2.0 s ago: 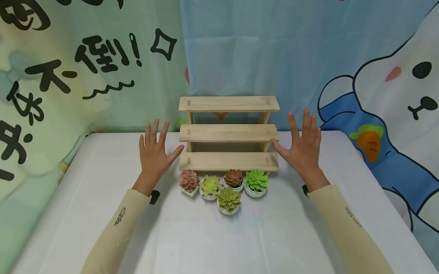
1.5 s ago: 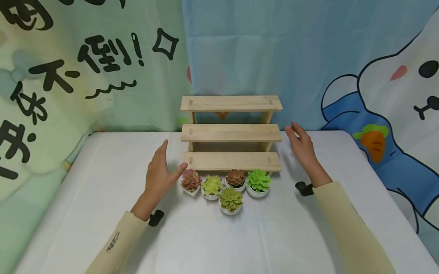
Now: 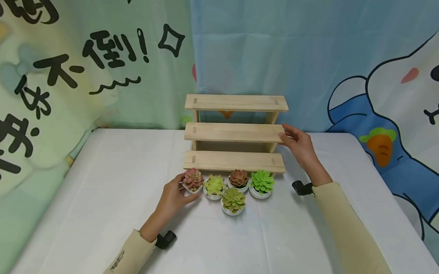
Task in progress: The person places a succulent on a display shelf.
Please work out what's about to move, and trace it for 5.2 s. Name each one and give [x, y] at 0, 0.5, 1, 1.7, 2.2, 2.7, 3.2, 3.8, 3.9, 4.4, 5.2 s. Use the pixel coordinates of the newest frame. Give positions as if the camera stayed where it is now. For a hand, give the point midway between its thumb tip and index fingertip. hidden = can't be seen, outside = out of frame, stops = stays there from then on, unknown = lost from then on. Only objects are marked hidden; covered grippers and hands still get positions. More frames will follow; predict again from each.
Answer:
pink succulent in square white pot: [193, 181] [193, 181] [192, 179] [193, 165] [195, 142] [190, 119] [196, 102] [197, 93] [198, 93] [204, 91] [206, 92]
left hand: [210, 181] [209, 181] [208, 179] [210, 167] [212, 145] [208, 125] [213, 109] [215, 100] [216, 99] [222, 99] [224, 98]

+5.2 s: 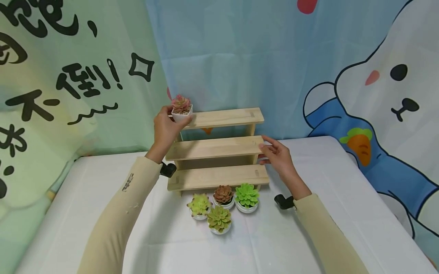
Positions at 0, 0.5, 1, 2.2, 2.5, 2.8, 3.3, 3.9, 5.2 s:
pale yellow-green succulent in round white pot: [200, 207] [200, 207] [200, 207] [200, 207] [200, 207] [200, 207] [198, 204] [197, 205] [195, 164]
left hand: [200, 114] [196, 113] [194, 128] [208, 191] [213, 198] [214, 200] [215, 201] [212, 201] [211, 163]

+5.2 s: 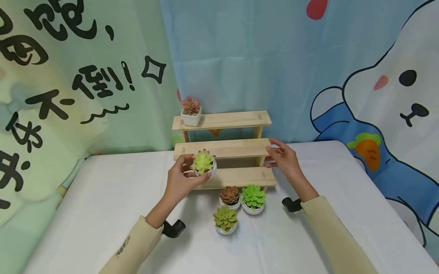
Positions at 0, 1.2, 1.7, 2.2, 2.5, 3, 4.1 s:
pale yellow-green succulent in round white pot: [204, 164] [231, 119] [233, 112] [232, 110] [232, 110] [233, 109] [235, 108]
left hand: [218, 164] [244, 122] [247, 115] [248, 113] [247, 113] [248, 112] [234, 177]

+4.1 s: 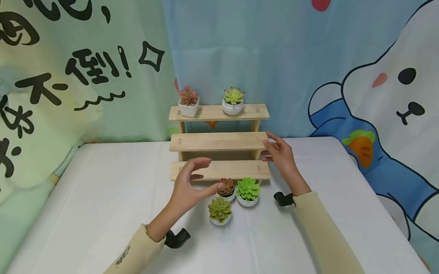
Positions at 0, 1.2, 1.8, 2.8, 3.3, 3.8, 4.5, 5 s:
olive-green succulent in round white pot: [219, 211] [220, 211] [221, 211] [208, 201] [200, 181] [196, 155] [195, 135] [197, 132]
left hand: [231, 170] [234, 206] [236, 207] [225, 198] [216, 179] [212, 155] [210, 137] [213, 134]

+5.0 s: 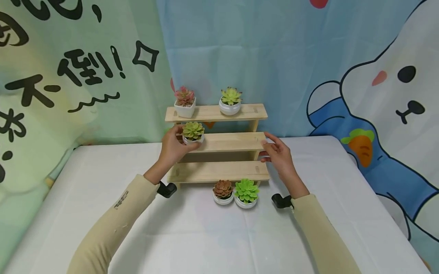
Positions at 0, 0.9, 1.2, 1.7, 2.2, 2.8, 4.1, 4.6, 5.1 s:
left hand: [210, 135] [210, 135] [206, 135] [202, 144] [207, 168] [225, 184] [236, 191] stops

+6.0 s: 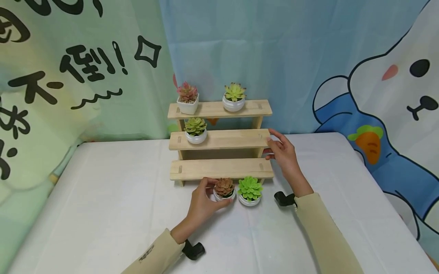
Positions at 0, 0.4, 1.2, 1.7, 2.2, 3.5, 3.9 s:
brown succulent in round white pot: [224, 190] [221, 189] [219, 162] [228, 145] [234, 136] [236, 131] [236, 132]
left hand: [239, 187] [236, 187] [233, 161] [241, 147] [248, 138] [248, 134] [247, 144]

